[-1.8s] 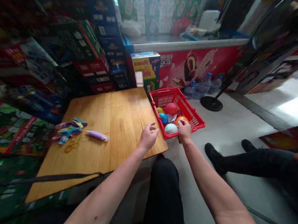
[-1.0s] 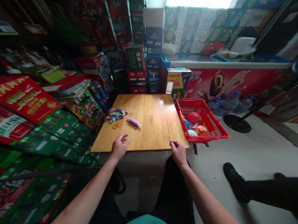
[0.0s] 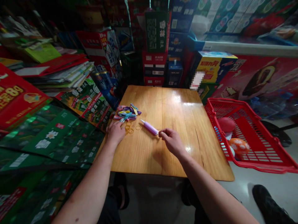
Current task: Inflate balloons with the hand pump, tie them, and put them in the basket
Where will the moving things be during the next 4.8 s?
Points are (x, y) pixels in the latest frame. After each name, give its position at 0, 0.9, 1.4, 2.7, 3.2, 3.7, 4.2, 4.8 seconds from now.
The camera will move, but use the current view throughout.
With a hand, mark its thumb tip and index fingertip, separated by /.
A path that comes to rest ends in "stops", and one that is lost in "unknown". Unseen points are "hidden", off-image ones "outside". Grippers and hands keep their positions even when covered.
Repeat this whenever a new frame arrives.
purple hand pump: (150, 128) (150, 128) (150, 128) (150, 128) (150, 128) (150, 128) (155, 132) (154, 133)
light blue balloon: (125, 116) (151, 130) (152, 131) (149, 133) (143, 137) (140, 130) (129, 124) (133, 125)
left hand: (125, 127)/(125, 124) (148, 131)/(147, 127) (147, 131)/(146, 127) (141, 128)/(139, 132) (151, 137)/(153, 144) (142, 130)/(143, 128) (132, 124)/(131, 124) (139, 125)/(138, 124)
right hand: (162, 134)/(160, 136) (162, 133)/(163, 130) (166, 130)/(166, 129) (162, 134)/(162, 137) (148, 142)/(149, 143) (156, 135)/(156, 131) (163, 137)/(162, 136) (164, 138)/(163, 138)

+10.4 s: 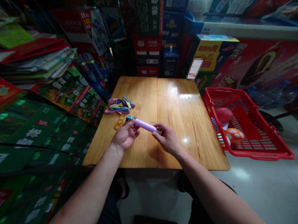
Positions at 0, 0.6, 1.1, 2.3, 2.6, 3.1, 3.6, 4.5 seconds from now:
purple hand pump: (145, 126) (144, 123) (135, 116) (137, 118) (145, 124) (136, 118) (146, 122) (141, 120)
light blue balloon: (129, 118) (122, 117) (112, 115) (109, 114) (121, 120) (108, 118) (120, 120) (112, 118)
left hand: (135, 120)/(134, 119) (129, 119)/(131, 114) (122, 115)/(124, 111) (123, 115)/(126, 114) (133, 121)/(135, 117) (123, 116)/(127, 113) (132, 119)/(135, 116) (127, 118)/(131, 114)
right hand: (153, 133)/(152, 128) (163, 124)/(161, 124) (169, 119)/(169, 118) (167, 120)/(167, 119) (163, 124)/(161, 123) (170, 119)/(170, 119) (167, 121)/(166, 120) (168, 121)/(168, 120)

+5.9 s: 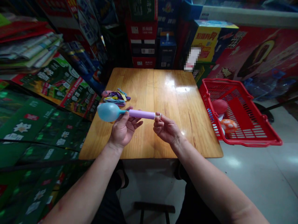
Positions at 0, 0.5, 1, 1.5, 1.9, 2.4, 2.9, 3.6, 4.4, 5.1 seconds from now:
purple hand pump: (142, 114) (127, 108) (140, 115) (140, 114) (127, 108) (138, 112) (139, 115) (137, 113) (131, 109) (129, 109)
light blue balloon: (109, 112) (93, 108) (113, 114) (111, 111) (94, 109) (110, 108) (109, 112) (101, 108) (100, 107) (96, 106)
left hand: (127, 111)/(131, 107) (113, 106)/(118, 103) (126, 110)/(130, 109) (128, 112)/(131, 108) (113, 105)/(119, 102) (122, 108)/(127, 106) (126, 111)/(131, 108) (124, 109)/(126, 105) (119, 106)/(122, 102) (116, 106)/(120, 103)
right hand: (160, 114)/(159, 113) (164, 111)/(164, 109) (157, 114)/(157, 113) (156, 115)/(156, 114) (163, 111)/(163, 109) (162, 112)/(161, 111) (156, 115)/(155, 113) (157, 113)/(155, 112) (162, 111)/(161, 110) (163, 111)/(161, 109)

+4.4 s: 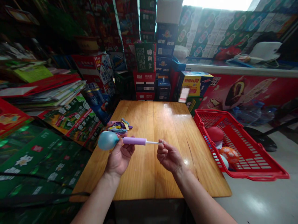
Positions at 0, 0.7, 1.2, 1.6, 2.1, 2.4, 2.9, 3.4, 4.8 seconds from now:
purple hand pump: (135, 141) (133, 141) (139, 145) (142, 145) (137, 143) (142, 146) (142, 146) (139, 145) (142, 147)
left hand: (124, 139)/(126, 135) (121, 139)/(125, 135) (127, 141)/(130, 138) (130, 144)/(133, 139) (124, 141)/(128, 136) (129, 144)/(134, 139) (131, 145)/(135, 140) (126, 142)/(130, 137) (130, 146)/(134, 141)
right hand: (162, 143)/(161, 141) (162, 143)/(161, 141) (158, 145)/(157, 143) (158, 146)/(157, 144) (162, 144)/(162, 142) (157, 147)/(157, 144) (157, 147)/(157, 145) (159, 145)/(159, 143) (157, 148)/(156, 146)

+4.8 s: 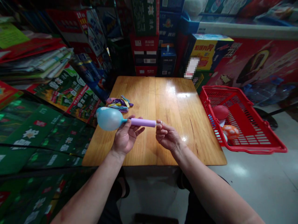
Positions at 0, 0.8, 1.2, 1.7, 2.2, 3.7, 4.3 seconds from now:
purple hand pump: (143, 123) (142, 122) (142, 123) (132, 117) (143, 123) (133, 117) (132, 116)
light blue balloon: (109, 119) (110, 117) (108, 122) (98, 118) (112, 117) (97, 115) (97, 115)
left hand: (131, 121)/(134, 116) (130, 119)/(134, 116) (127, 119)/(131, 115) (120, 116)/(125, 113) (129, 119)/(134, 116) (121, 116)/(126, 112) (119, 115)/(125, 111)
right hand: (159, 123)/(159, 122) (158, 123)/(158, 122) (162, 122)/(162, 120) (166, 120)/(166, 118) (161, 123)/(160, 121) (166, 119)/(166, 118) (167, 118)/(167, 117)

